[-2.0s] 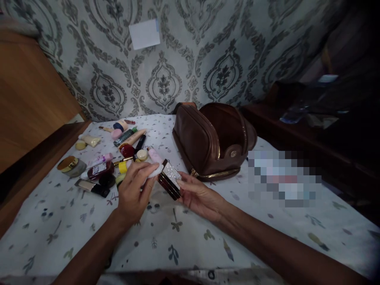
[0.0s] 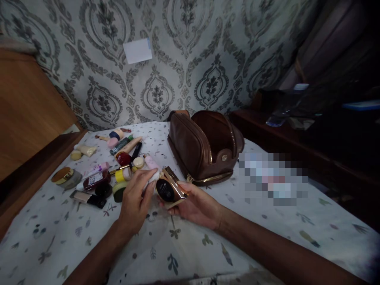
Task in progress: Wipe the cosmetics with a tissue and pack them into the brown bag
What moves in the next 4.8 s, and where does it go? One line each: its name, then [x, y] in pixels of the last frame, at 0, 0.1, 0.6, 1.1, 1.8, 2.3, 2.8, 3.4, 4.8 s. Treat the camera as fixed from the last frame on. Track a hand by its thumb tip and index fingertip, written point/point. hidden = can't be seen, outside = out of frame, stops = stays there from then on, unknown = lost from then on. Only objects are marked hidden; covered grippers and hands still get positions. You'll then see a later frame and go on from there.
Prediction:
square gold compact with glittery lid: [170, 188] [169, 189] [167, 180] [170, 185] [171, 177] [167, 178] [169, 182] [169, 188] [169, 184]
white tissue: [154, 177] [154, 177] [179, 195] [156, 179] [164, 198] [180, 194] [158, 186] [158, 189] [161, 201]
left hand: [153, 182]/[159, 171] [153, 183]/[159, 171] [169, 204]/[183, 195] [152, 183]/[161, 173] [157, 205]/[169, 191] [171, 209]/[188, 195] [152, 197]/[165, 182] [152, 201]/[165, 185] [151, 222]/[166, 210]
right hand: [177, 181]/[162, 188] [175, 182]/[163, 190] [175, 177]/[168, 186] [178, 177]/[164, 188] [182, 170]/[169, 178] [177, 174]/[168, 183] [179, 176]/[167, 186] [178, 187]/[168, 184] [179, 177]/[168, 185]

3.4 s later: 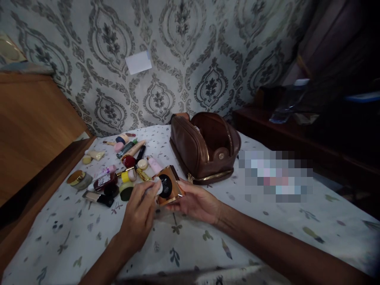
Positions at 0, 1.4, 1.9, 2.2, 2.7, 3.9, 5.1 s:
square gold compact with glittery lid: [168, 185] [169, 182] [171, 188] [171, 183] [164, 192] [168, 201] [159, 205]
white tissue: [158, 186] [162, 197] [152, 194] [155, 206] [144, 188] [174, 199] [169, 217]
left hand: [153, 197]/[164, 181] [153, 216]/[166, 204] [148, 201]/[157, 186] [153, 205]/[158, 188] [143, 196]/[149, 182] [165, 211]/[178, 198] [165, 237]/[176, 222]
right hand: [176, 183]/[168, 181] [178, 175]/[168, 183] [174, 184]/[165, 190] [174, 181]/[168, 179] [166, 202]/[157, 188] [176, 197]/[164, 179] [171, 189]/[161, 180]

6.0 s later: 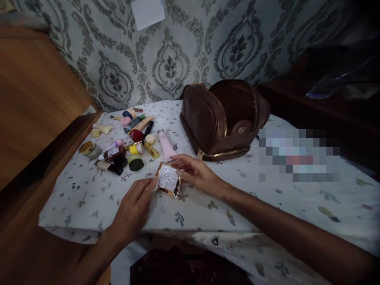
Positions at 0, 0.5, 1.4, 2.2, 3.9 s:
square gold compact with glittery lid: [169, 179] [168, 176] [172, 168] [207, 138] hidden
white tissue: [155, 184] [167, 193] hidden [176, 168] [174, 161]
left hand: [145, 194]/[161, 179] [155, 202]/[170, 185] [162, 177]/[171, 159] [176, 147]/[177, 141] [179, 149]/[178, 150]
right hand: [174, 172]/[168, 160] [176, 168]/[170, 165] [176, 170]/[166, 173] [219, 147]/[205, 142] [215, 111]/[218, 106]

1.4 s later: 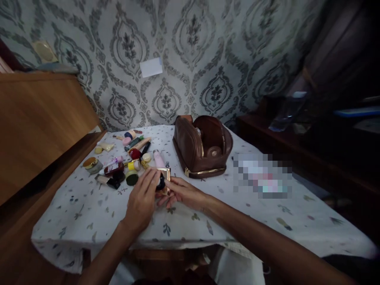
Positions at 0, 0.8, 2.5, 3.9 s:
square gold compact with glittery lid: [163, 180] [185, 158] hidden hidden
left hand: [155, 188]/[162, 173] [167, 164]/[169, 159] [170, 166]/[170, 168] [168, 172]/[168, 171]
right hand: [165, 181]/[158, 185] [191, 164]/[185, 161] [200, 137]/[202, 133] [241, 193]/[237, 188]

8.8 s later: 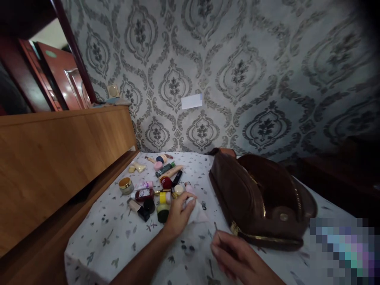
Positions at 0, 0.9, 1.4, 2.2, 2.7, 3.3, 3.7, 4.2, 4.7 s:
white tissue: [197, 211] hidden hidden hidden hidden [185, 228] [187, 221] [214, 228] [186, 222]
frosted jar with gold lid: [126, 185] [126, 185] [126, 185] [126, 185] [128, 184] [191, 234] [190, 236] [191, 238] [192, 239]
left hand: [195, 200]/[197, 200] [167, 156]/[161, 155] [154, 160]/[149, 155] [137, 172]/[134, 171] [132, 181]/[128, 182] [196, 232]/[194, 221] [190, 235]/[203, 223] [206, 233]/[218, 220] [188, 215]/[194, 212]

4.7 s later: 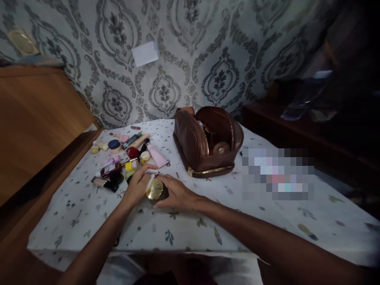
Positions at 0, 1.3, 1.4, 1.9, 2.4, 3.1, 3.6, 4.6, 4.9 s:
white tissue: [150, 179] [159, 199] [164, 199] [151, 209] [143, 204] [153, 200] [159, 199] [159, 192] [152, 186]
frosted jar with gold lid: [157, 190] [165, 192] [164, 193] [160, 202] [155, 192] [164, 189] [164, 190] [166, 186] [161, 189]
left hand: [151, 173]/[158, 169] [155, 199]/[169, 185] [161, 198]/[172, 184] [157, 180]/[158, 184] [145, 176]/[148, 185] [153, 207]/[154, 189] [152, 208]/[159, 199] [152, 200]/[160, 188] [147, 192]/[155, 182]
right hand: [153, 208]/[153, 187] [157, 204]/[157, 187] [157, 205]/[157, 189] [154, 215]/[154, 191] [154, 208]/[153, 186] [160, 201]/[155, 184] [156, 208]/[154, 190] [159, 202]/[154, 184] [161, 203]/[152, 179]

